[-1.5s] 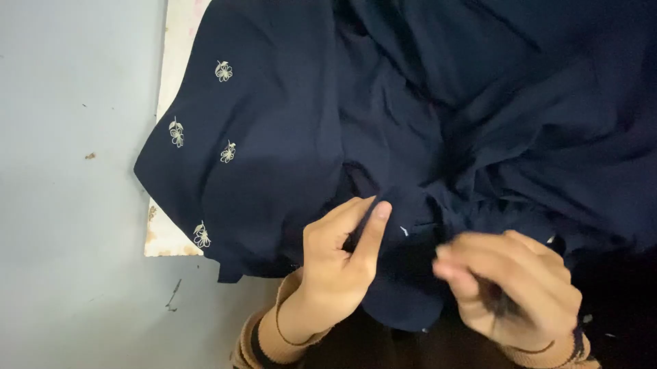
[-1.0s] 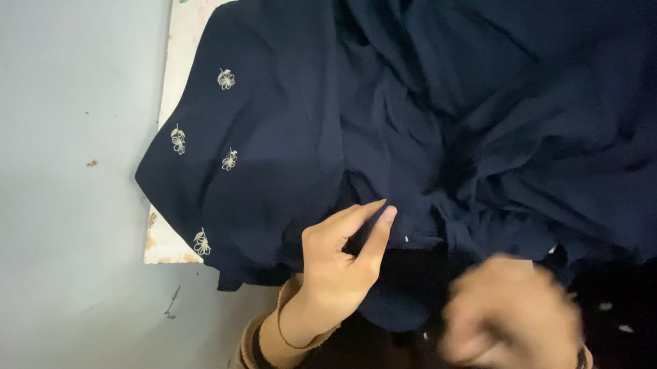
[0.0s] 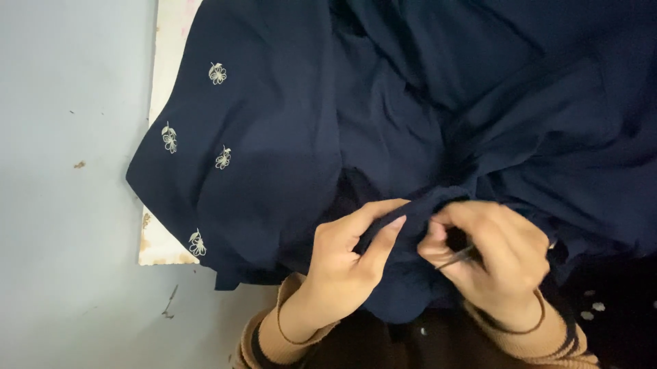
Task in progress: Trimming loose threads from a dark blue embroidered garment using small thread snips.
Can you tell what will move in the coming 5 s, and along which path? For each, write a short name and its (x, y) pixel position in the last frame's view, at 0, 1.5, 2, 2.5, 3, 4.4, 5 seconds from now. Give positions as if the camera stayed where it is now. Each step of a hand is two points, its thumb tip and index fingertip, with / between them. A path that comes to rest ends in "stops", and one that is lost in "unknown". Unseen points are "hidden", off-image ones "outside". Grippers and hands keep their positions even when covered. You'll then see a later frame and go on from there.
dark blue embroidered garment: (416, 144) (431, 151) (431, 151) (431, 150) (428, 149) (430, 146) (426, 131)
small thread snips: (462, 254) (535, 284) (511, 327) (502, 261) (489, 241) (527, 242) (530, 273)
left hand: (401, 219)/(411, 209) (435, 251)/(439, 253) (435, 246)/(440, 239) (445, 258)/(422, 247) (433, 244)/(393, 237) (439, 237)/(402, 231) (361, 180)/(353, 147)
right hand: (436, 215)/(441, 221) (479, 248)/(506, 240) (464, 263)/(458, 251) (464, 237)/(462, 248) (495, 236)/(498, 232) (473, 265)/(477, 231) (460, 272)/(482, 284)

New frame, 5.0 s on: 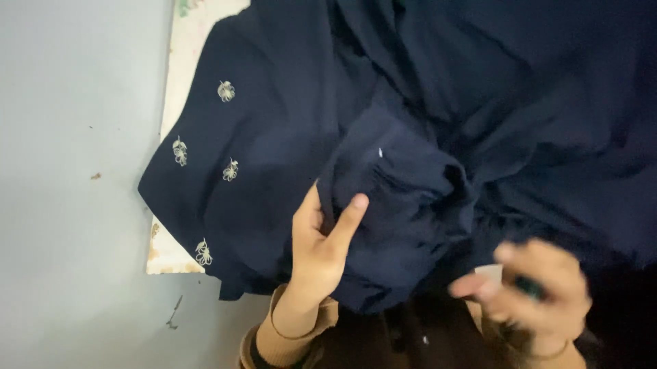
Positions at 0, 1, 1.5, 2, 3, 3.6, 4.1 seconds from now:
dark blue embroidered garment: (423, 152) (452, 145) (460, 138) (446, 140) (442, 149) (432, 146) (449, 150)
small thread snips: (528, 287) (437, 306) (436, 290) (425, 258) (461, 239) (608, 262) (543, 262)
left hand: (362, 198)/(354, 166) (340, 181)/(350, 171) (334, 199)/(349, 192) (371, 241)/(391, 232) (429, 258)/(411, 226) (365, 204)/(334, 251) (373, 201)/(344, 245)
right hand: (460, 286)/(481, 298) (437, 279)/(404, 288) (398, 269)/(396, 260) (408, 243)/(404, 225) (423, 222)/(417, 222) (610, 212)/(586, 226) (503, 216)/(502, 222)

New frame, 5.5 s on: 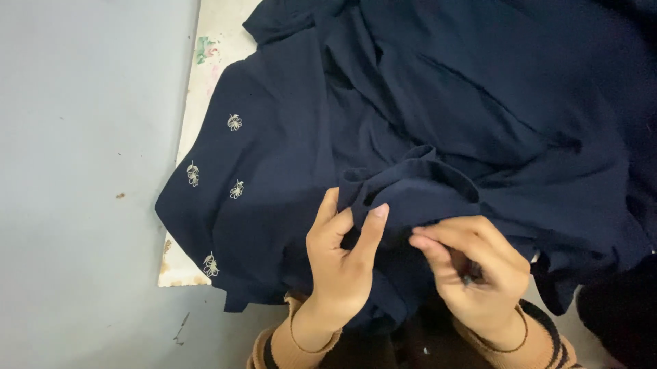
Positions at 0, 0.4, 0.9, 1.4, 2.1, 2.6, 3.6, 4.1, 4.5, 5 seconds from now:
dark blue embroidered garment: (426, 159) (431, 163) (418, 164) (420, 167) (412, 169) (409, 171) (404, 169) (407, 172) (406, 174) (400, 174)
small thread snips: (470, 273) (481, 274) (506, 283) (493, 268) (489, 269) (486, 275) (478, 289) (459, 280) hidden hidden
left hand: (381, 207)/(379, 235) (386, 210)/(384, 236) (381, 207)/(384, 217) (385, 239)/(374, 248) (348, 271)/(372, 291) (368, 278)/(394, 293) (359, 257)/(354, 298) (376, 264)/(395, 285) (353, 242)/(334, 222) (309, 278)/(309, 242)
right hand: (419, 238)/(419, 235) (425, 243)/(434, 233) (463, 252)/(460, 256) (456, 262)/(462, 225) (464, 252)/(509, 242) (436, 294)/(426, 272) (419, 262)/(425, 264) (424, 260)/(426, 263) (437, 246)/(430, 227) (533, 245)/(539, 212)

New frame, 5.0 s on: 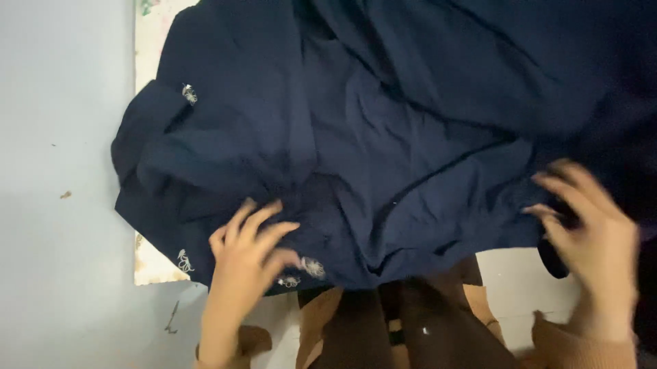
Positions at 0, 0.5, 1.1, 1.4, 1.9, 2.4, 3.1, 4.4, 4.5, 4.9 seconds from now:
dark blue embroidered garment: (395, 133) (393, 122) (391, 106) (373, 123) (382, 127) (379, 129) (381, 136) (390, 134) stops
small thread snips: hidden hidden (531, 239) (481, 265) (439, 294) (532, 243) hidden (523, 287) (497, 262) (505, 263)
left hand: (293, 258)/(290, 218) (228, 178)/(231, 178) (345, 158)/(361, 145) (328, 204)/(330, 255) (349, 222)/(347, 263) (337, 236)/(320, 281) (311, 236)/(328, 259) (374, 225)/(387, 197) (377, 225)/(393, 199) (394, 237)/(427, 267)

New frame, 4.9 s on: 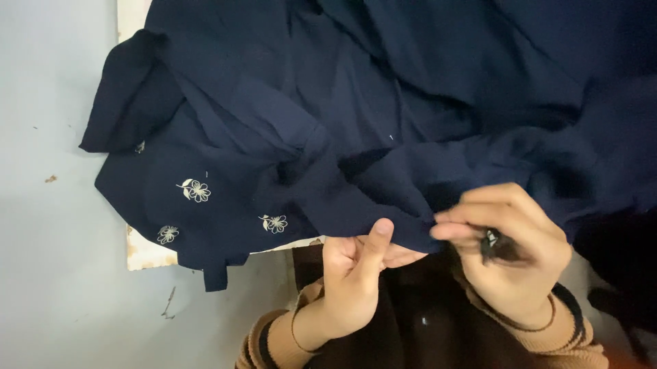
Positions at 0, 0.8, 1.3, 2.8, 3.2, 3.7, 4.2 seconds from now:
small thread snips: (495, 244) (492, 272) (518, 238) (459, 232) (499, 236) (490, 230) (472, 282)
left hand: (386, 225)/(420, 254) (415, 285)/(428, 265) (447, 257)/(439, 256) (425, 238)/(415, 243) (422, 249)/(420, 232) (361, 227)/(380, 239) (391, 240)/(385, 230)
right hand: (440, 235)/(446, 223) (450, 266)/(454, 266) (478, 217)/(466, 230) (460, 230)/(458, 220) (458, 273)/(502, 178) (429, 246)/(424, 229) (434, 297)/(440, 248)

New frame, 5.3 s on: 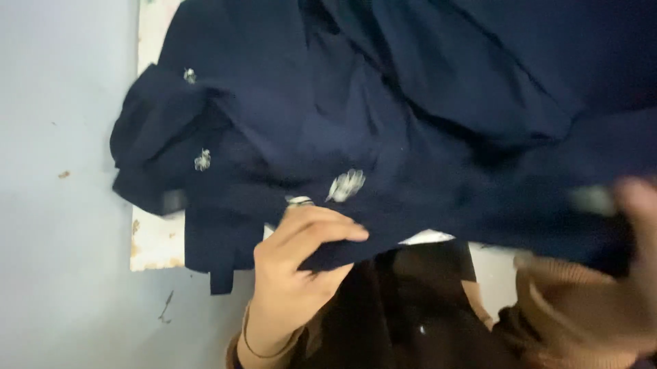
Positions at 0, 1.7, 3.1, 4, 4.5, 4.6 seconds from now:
dark blue embroidered garment: (395, 128) (423, 101) (432, 122) (491, 129) (477, 135) (482, 138)
small thread snips: hidden hidden (493, 225) (407, 225) (407, 254) hidden
left hand: (351, 243)/(364, 238) (192, 201)/(200, 195) (393, 215)/(386, 214) (389, 228)/(385, 237) (375, 234)/(384, 214) (405, 233)/(396, 209)

